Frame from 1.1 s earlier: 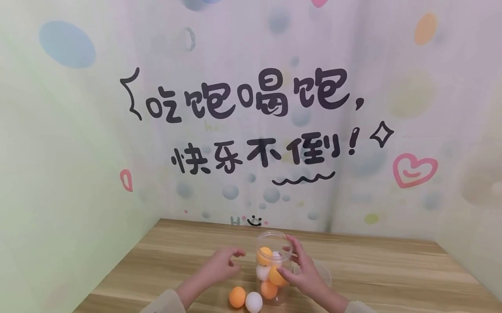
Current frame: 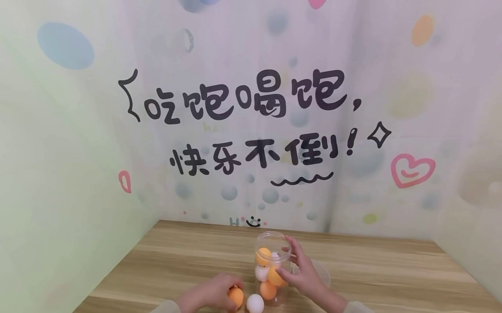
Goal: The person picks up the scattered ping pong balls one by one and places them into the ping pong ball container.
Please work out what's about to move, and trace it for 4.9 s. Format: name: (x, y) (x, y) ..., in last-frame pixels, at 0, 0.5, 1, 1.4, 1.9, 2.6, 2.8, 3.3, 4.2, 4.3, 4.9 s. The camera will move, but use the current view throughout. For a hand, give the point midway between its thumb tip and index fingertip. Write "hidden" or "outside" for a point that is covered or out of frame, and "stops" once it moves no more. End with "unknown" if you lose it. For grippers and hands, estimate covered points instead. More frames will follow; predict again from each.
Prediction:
orange ping pong ball: (235, 297) (234, 291) (235, 270) (239, 250) (251, 232) (277, 252) (281, 257) stops
left hand: (237, 301) (236, 295) (238, 271) (243, 250) (253, 231) (275, 238) (273, 238) (265, 260) outside outside outside

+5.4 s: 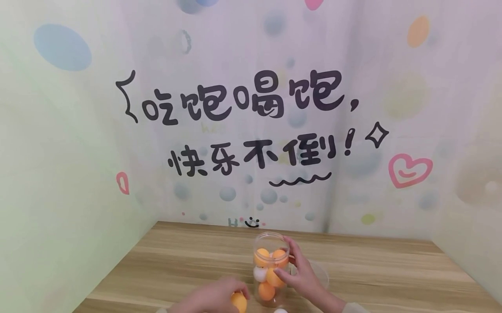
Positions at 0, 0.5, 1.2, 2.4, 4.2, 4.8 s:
orange ping pong ball: (238, 303) (244, 272) (262, 235) (267, 246) stops
white ping pong ball: (281, 311) (281, 311) (281, 311) (281, 311) (287, 309) (293, 288)
left hand: (242, 308) (247, 274) (265, 235) (266, 241) stops
right hand: (277, 251) (276, 251) (277, 252) (277, 251) (283, 310) (288, 289)

